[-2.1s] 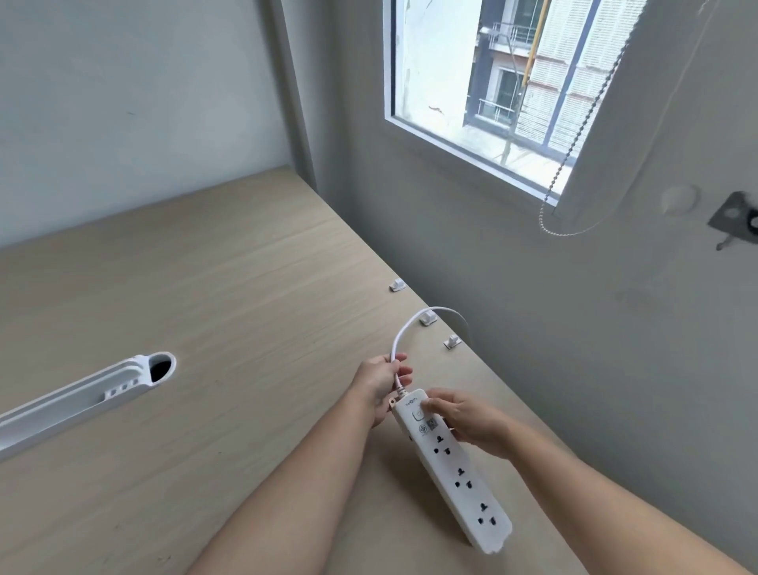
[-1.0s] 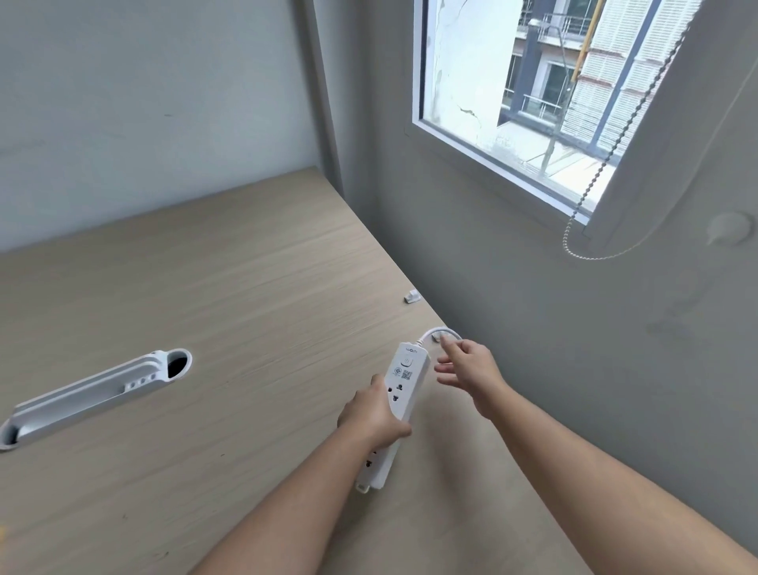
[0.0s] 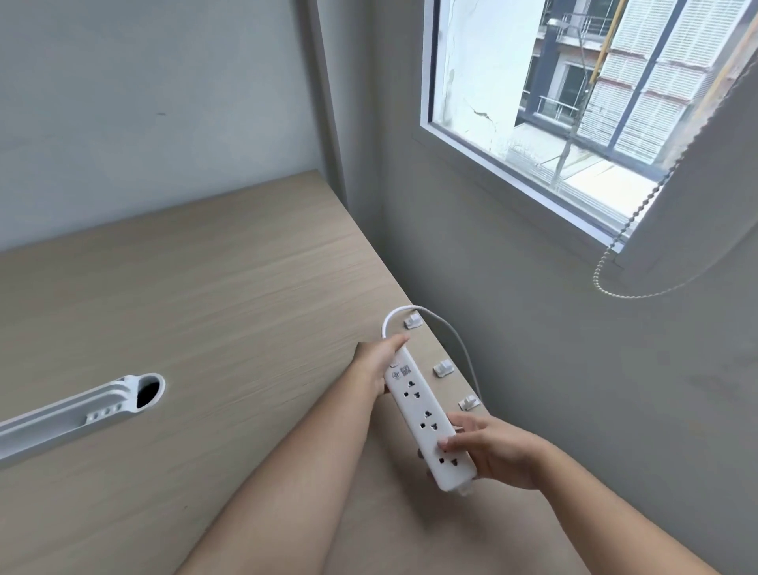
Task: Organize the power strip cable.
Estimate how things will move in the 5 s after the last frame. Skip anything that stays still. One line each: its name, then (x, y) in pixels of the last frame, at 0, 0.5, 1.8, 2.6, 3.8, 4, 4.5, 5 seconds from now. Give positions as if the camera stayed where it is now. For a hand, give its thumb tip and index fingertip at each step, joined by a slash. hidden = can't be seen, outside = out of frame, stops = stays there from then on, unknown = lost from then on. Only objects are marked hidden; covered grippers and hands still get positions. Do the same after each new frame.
white power strip with cable: (428, 416) (458, 462) (519, 556) (517, 533) (535, 557) stops
left hand: (412, 337)/(404, 344) (390, 327)/(398, 337) (443, 381)/(447, 379) (357, 306)/(360, 306) (392, 347)/(376, 326) stops
right hand: (437, 447)/(418, 431) (475, 485)/(450, 475) (444, 426)/(450, 442) (455, 420)/(466, 426) (483, 392)/(475, 400) (475, 410)/(486, 421) (456, 391)/(466, 401) (459, 418)/(484, 422)

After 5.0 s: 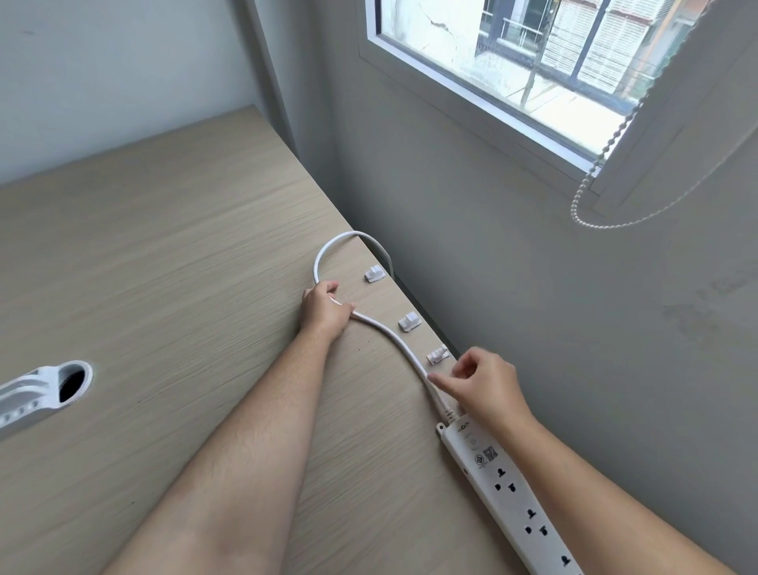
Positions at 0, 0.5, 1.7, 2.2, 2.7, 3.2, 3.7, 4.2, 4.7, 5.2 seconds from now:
white power strip with cable: (508, 496) (510, 481) (498, 482) (507, 465) (506, 459) (507, 460) (506, 460) (503, 456) (500, 449) (502, 443)
left hand: (353, 304)/(336, 285) (357, 282)/(348, 264) (357, 294)/(345, 275) (369, 301)/(343, 275) (373, 296)/(346, 266) (401, 315)/(403, 310) (403, 315)/(407, 310) (394, 308)/(396, 302) (359, 270)/(347, 264) (352, 261)/(354, 268)
right hand: (427, 373)/(454, 375) (440, 365)/(449, 384) (432, 355)/(442, 352) (403, 319)/(405, 314) (407, 317)/(406, 322) (405, 316)/(408, 316) (412, 313)/(408, 316) (401, 320)/(409, 314) (375, 268)/(382, 276) (376, 267)/(386, 274)

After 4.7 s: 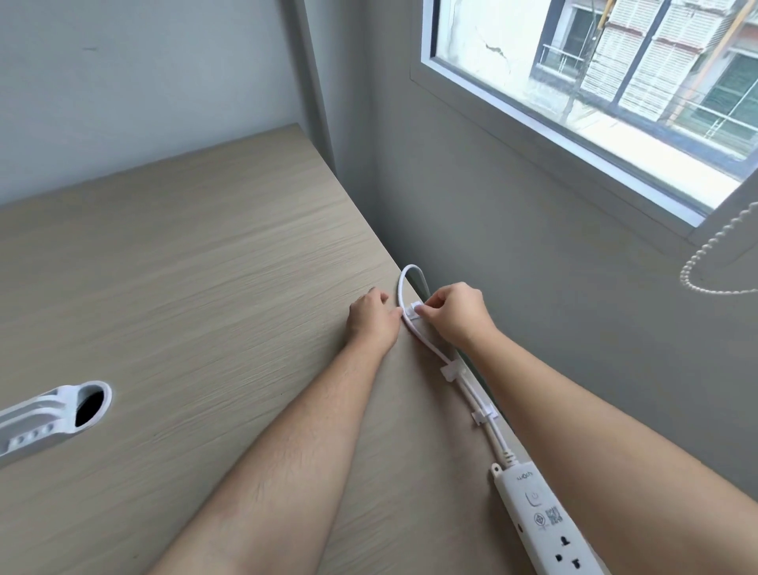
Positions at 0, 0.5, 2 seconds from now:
white power strip with cable: (560, 545) (563, 538) (546, 524)
left hand: (399, 306)/(385, 297) (391, 295)/(392, 302) (400, 311)/(414, 295)
right hand: (417, 307)/(424, 315) (418, 305)/(428, 313) (427, 320)/(426, 326)

